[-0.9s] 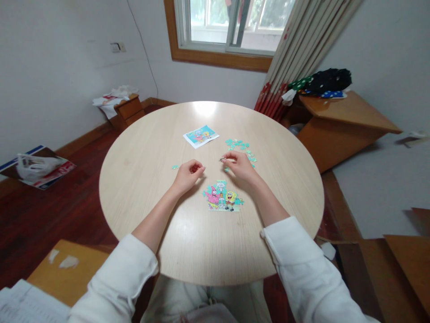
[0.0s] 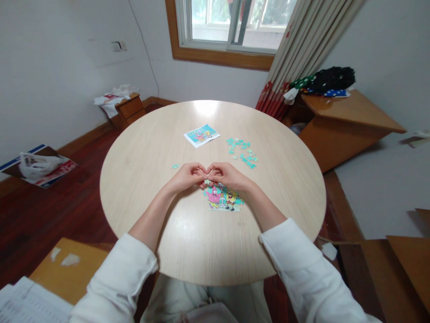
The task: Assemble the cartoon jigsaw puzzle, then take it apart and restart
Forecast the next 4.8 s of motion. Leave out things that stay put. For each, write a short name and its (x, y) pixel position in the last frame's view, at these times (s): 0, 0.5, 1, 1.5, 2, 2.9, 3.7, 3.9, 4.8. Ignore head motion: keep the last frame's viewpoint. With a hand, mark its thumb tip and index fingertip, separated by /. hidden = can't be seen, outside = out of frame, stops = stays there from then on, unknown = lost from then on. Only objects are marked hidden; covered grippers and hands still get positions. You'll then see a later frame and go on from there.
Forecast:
pale jigsaw piece: (207, 182) (206, 192) (206, 201) stops
left hand: (212, 178)/(206, 175) (206, 193)/(207, 191) (208, 202)/(205, 200) (209, 198)/(206, 197) (207, 200)/(204, 199) (203, 200)/(201, 202) (189, 162)/(184, 169) stops
right hand: (204, 180)/(206, 177) (208, 181)/(212, 181) (212, 195)/(209, 190) (213, 188)/(213, 186) (213, 188)/(213, 186) (213, 189)/(212, 186) (257, 153)/(252, 150) (260, 155)/(254, 152) (248, 155)/(249, 153)

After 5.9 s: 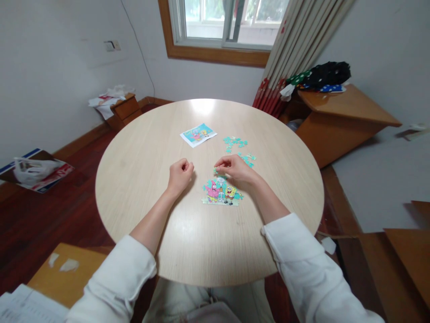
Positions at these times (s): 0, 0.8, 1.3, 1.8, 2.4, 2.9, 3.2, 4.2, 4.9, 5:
turquoise and white jigsaw piece: (225, 167) (225, 167) (225, 167) (225, 167) (225, 168) (214, 172) (211, 175) stops
left hand: (190, 164)/(185, 172) (212, 186)/(196, 183) (211, 186)/(197, 184) (196, 166)/(188, 174) (190, 163)/(183, 171) stops
right hand: (214, 172)/(215, 170) (214, 177)/(214, 178) (216, 177)/(215, 175) (248, 153)/(246, 152) (223, 170)/(226, 167) (213, 170)/(213, 168) (211, 173)/(209, 173) (212, 176)/(210, 173) (237, 157)/(239, 155) (237, 158)/(239, 155)

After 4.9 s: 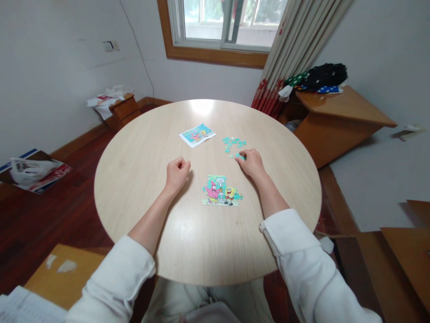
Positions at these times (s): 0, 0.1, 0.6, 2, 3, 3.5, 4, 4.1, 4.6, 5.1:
turquoise and white jigsaw piece: (236, 158) (236, 158) (236, 158) (236, 157) (217, 162) (219, 165) (226, 167) (229, 172) (227, 178) (226, 178)
left hand: (188, 163)/(182, 171) (188, 163)/(182, 171) (188, 163)/(182, 171) (172, 156)/(167, 165) (173, 157)/(168, 166) stops
right hand: (236, 158)/(238, 155) (236, 158)/(238, 155) (237, 158)/(237, 154) (238, 153)/(235, 156) (218, 162)/(214, 162) (220, 164)/(217, 163) (225, 167)/(226, 166) (227, 171)/(229, 169) (227, 180)/(228, 178) (227, 180)/(227, 178)

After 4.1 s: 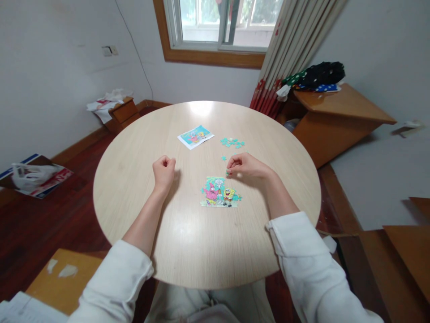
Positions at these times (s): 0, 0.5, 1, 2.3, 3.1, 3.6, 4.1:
right hand: (226, 172)/(227, 170) (226, 181)/(227, 179) (226, 181)/(226, 180) (249, 153)/(247, 153) (232, 162)/(232, 160) (235, 158)/(234, 156) (224, 162)/(221, 159)

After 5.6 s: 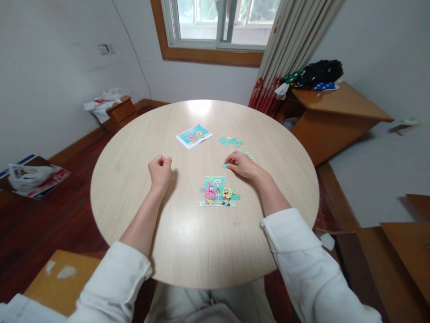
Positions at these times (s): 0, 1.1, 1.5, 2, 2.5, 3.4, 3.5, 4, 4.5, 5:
partly assembled cartoon puzzle: (218, 192) (218, 192) (218, 192) (218, 192) (218, 192) (218, 192) (218, 192) (218, 192) (220, 192) (203, 181)
turquoise jigsaw piece: (224, 165) (225, 166) (227, 168) (227, 167) (227, 181) (225, 182) (225, 183) (225, 184) hidden hidden
left hand: (170, 159)/(165, 168) (170, 160)/(165, 168) (170, 159)/(165, 168) (170, 159)/(165, 168) (170, 159)/(165, 168) (169, 159)/(165, 168) (169, 159)/(165, 168) (170, 159)/(165, 168) (232, 209)/(231, 190) (216, 189)/(215, 179)
right hand: (227, 166)/(224, 165) (227, 162)/(224, 163) (227, 169)/(229, 167) (226, 169)/(228, 167) (228, 184)/(228, 183) (228, 184)/(228, 184) (228, 184)/(229, 184) (231, 165)/(234, 165) (243, 154)/(239, 153) (235, 157)/(232, 155)

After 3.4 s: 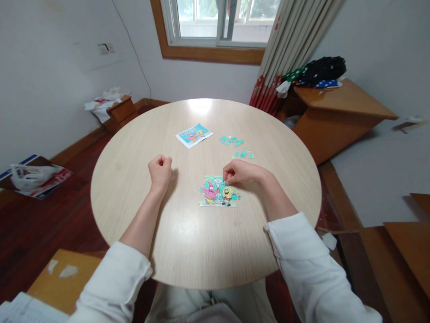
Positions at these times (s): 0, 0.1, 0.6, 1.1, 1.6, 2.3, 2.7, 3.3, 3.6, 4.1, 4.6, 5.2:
partly assembled cartoon puzzle: (218, 192) (218, 192) (218, 192) (221, 192) (204, 181) stops
left hand: (169, 159)/(165, 168) (169, 159)/(165, 168) (170, 159)/(165, 168) (232, 209)/(232, 190) (216, 189)/(216, 178) (187, 171)/(192, 169) (168, 171)/(166, 167) (170, 170)/(171, 168) (172, 163)/(173, 164) stops
right hand: (228, 184)/(228, 184) (229, 184)/(230, 183) (232, 164)/(235, 164) (243, 153)/(240, 153) (236, 157)/(232, 154) (233, 158)/(233, 159) (233, 158)/(232, 159) (233, 158)/(231, 158) (234, 158)/(232, 159) (256, 151)/(249, 148) (254, 152)/(246, 151) (248, 160)/(249, 158)

